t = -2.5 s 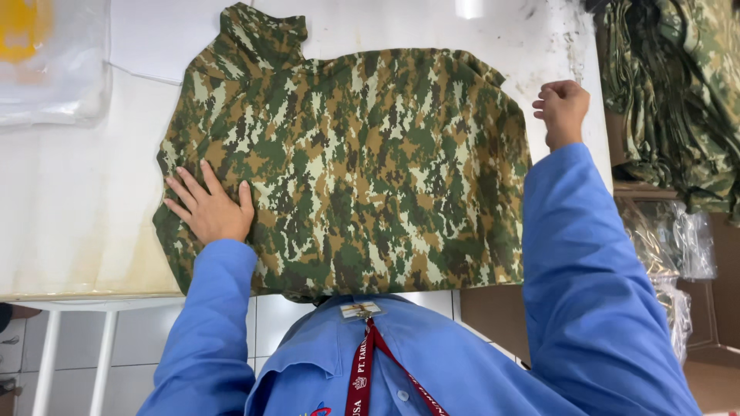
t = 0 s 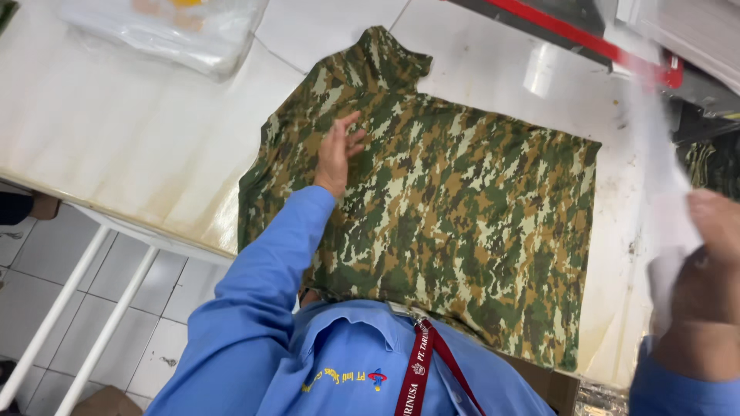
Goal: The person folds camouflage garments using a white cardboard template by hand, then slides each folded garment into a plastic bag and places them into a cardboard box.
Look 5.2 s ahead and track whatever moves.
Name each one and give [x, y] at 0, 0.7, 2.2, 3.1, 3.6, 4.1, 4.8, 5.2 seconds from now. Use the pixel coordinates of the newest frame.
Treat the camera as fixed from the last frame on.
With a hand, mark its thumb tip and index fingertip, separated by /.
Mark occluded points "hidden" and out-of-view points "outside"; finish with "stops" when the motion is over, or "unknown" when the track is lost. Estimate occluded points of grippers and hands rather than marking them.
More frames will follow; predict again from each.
camouflage T-shirt: [422, 214] [422, 214] [422, 214] [422, 214] [414, 153] [447, 182] [443, 214] [434, 231]
white cardboard template: hidden [396, 231] [345, 183] [346, 195] [343, 195] [348, 250] stops
left hand: [334, 129]/[359, 119] [286, 211]/[303, 201] [238, 247]/[224, 233] [324, 166]/[301, 139] [327, 156]/[302, 130] [303, 163]/[306, 138] [322, 163]/[319, 172] [305, 176]/[312, 178]

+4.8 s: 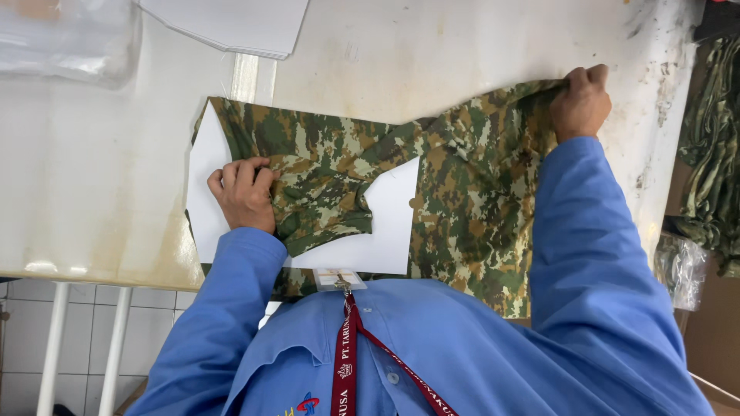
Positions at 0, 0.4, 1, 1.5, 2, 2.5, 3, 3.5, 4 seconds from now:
camouflage T-shirt: [425, 202] [417, 213] [417, 207] [422, 215] [424, 213] [423, 207] [419, 209] [408, 207] [387, 193]
left hand: [272, 172]/[270, 186] [258, 187]/[266, 192] [257, 217]/[272, 199] [244, 211]/[251, 196] [210, 274]/[139, 261] [288, 334]/[293, 317] [248, 279]/[266, 269] [246, 282]/[241, 268] [276, 224]/[257, 189]
right hand: [580, 97]/[574, 94] [608, 233]/[601, 220] [553, 178]/[593, 166] [343, 246]/[340, 242] [542, 303]/[576, 308] [573, 316]/[562, 315] [613, 279]/[612, 280] [560, 231]/[560, 223] [317, 185]/[311, 164]

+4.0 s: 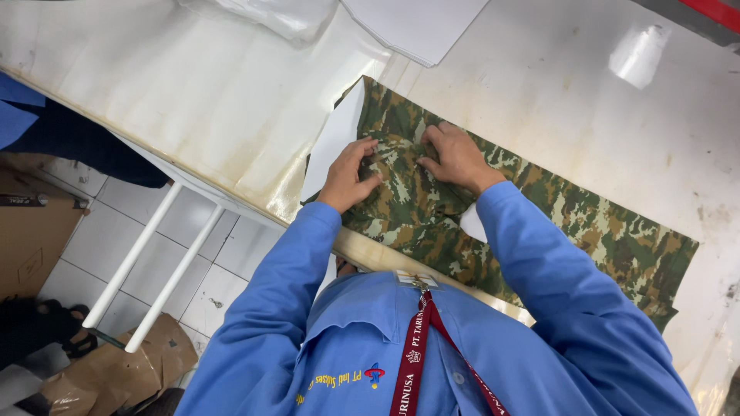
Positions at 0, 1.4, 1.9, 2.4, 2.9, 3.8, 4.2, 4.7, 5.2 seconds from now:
camouflage T-shirt: [474, 202] [482, 189] [499, 203] [502, 202] [516, 198] [513, 201] [507, 204] [485, 212] [502, 214]
white cardboard template: [335, 133] [339, 123] [341, 123] [350, 124] [343, 121] stops
left hand: [381, 184]/[379, 150] [288, 184]/[286, 177] [306, 196]/[296, 163] [295, 208]/[288, 171] [304, 179]/[296, 156] [367, 157]/[373, 121] [359, 161]/[355, 132] [312, 175]/[299, 147] [317, 183]/[305, 160]
right hand: [424, 167]/[427, 148] [309, 181]/[301, 181] [312, 182]/[310, 183] [319, 182]/[318, 183] [393, 148]/[382, 139] [397, 147]/[394, 137] [383, 158]/[381, 154] [478, 178]/[489, 161] [549, 225]/[582, 210]

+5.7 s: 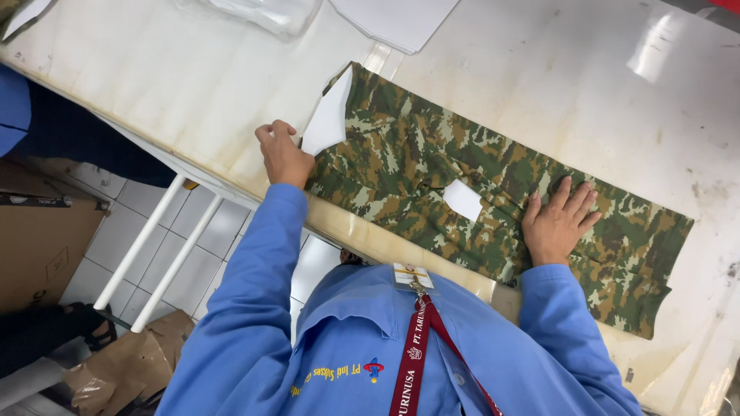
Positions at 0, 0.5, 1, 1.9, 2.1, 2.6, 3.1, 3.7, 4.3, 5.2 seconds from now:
camouflage T-shirt: [491, 196] [490, 191] [468, 177] [475, 179] [474, 177] [440, 172] [443, 167] [454, 152] [458, 140] [463, 172]
small clear plastic clip: hidden hidden hidden hidden hidden hidden [448, 56] [325, 123] hidden hidden
left hand: [302, 163]/[291, 144] [343, 136]/[335, 124] [342, 140]/[351, 141] [340, 143]/[344, 141] [341, 144]/[346, 140] [336, 140]/[323, 111] [337, 142]/[315, 102] [334, 143]/[304, 94] [333, 142]/[309, 96] [328, 138]/[301, 88]
right hand: [534, 203]/[570, 186] [398, 143]/[393, 128] [351, 145]/[356, 137] [359, 134]/[356, 131] [360, 133]/[357, 128] [418, 84]/[416, 76] [457, 65]/[455, 59] [337, 125]/[331, 127] [335, 125]/[332, 130] [350, 145]/[336, 130]

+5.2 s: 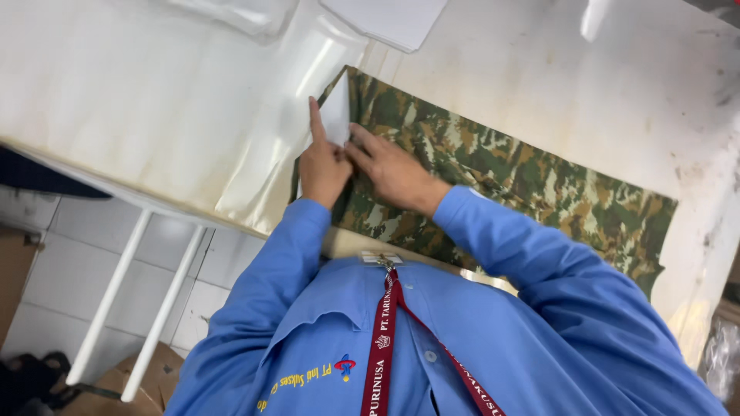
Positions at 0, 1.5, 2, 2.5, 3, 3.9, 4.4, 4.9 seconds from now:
camouflage T-shirt: [486, 185] [510, 205] [557, 205] stops
bunch of camouflage shirts: hidden outside outside outside outside outside outside [653, 273]
left hand: [340, 161]/[308, 109] [487, 236]/[500, 226] [499, 236]/[501, 214] [624, 282]/[632, 270] [641, 284]/[620, 273] [650, 290]/[639, 283] [649, 298]/[637, 284] [520, 319]/[554, 313]
right hand: [369, 169]/[352, 153] [647, 279]/[660, 279] outside outside outside outside outside outside

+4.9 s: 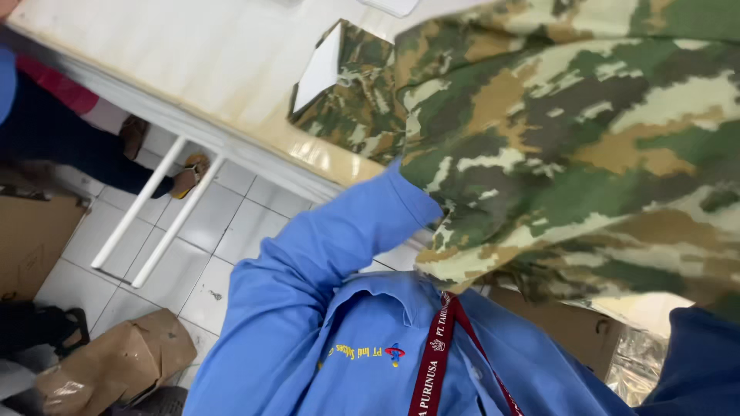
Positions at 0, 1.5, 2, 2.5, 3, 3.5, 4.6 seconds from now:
camouflage T-shirt: [364, 98] [364, 98] [364, 98] [492, 140] [501, 132] [497, 128] [510, 124]
bunch of camouflage shirts: [567, 150] [211, 54] [289, 110] stops
left hand: [423, 143]/[468, 168] [334, 171]/[330, 149] [427, 163]/[438, 150] [457, 152]/[450, 146] [460, 151]/[476, 138] [463, 148]/[477, 135] [593, 266]/[604, 245]
right hand: outside [328, 130]/[336, 124] [650, 230]/[653, 222] [624, 224]/[633, 225] [627, 217]/[639, 219] [619, 213]/[627, 205] [675, 198]/[663, 186]

